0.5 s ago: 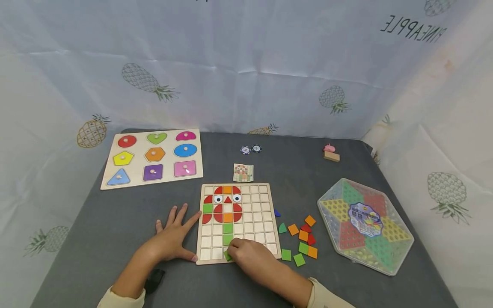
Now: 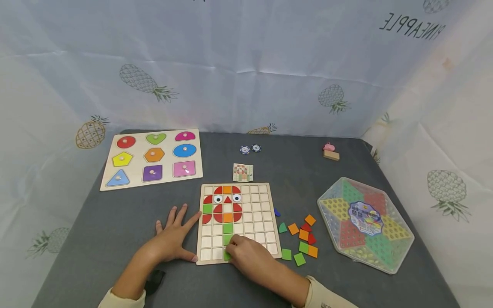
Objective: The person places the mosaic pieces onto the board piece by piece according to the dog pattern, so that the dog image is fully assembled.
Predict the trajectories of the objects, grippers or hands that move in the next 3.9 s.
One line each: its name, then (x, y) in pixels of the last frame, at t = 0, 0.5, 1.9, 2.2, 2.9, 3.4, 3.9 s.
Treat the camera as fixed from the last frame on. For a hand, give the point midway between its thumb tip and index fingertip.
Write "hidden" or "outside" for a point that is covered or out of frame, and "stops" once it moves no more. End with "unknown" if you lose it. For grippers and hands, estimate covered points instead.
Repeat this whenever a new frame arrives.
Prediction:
orange square tile: (293, 228) (293, 228) (246, 227) (237, 229) stops
orange square tile: (310, 220) (310, 220) (310, 220) (310, 220) (309, 220) (308, 220) (302, 214)
right hand: (226, 261) (227, 256) (243, 229) (233, 232) (275, 219) (310, 223) (299, 220)

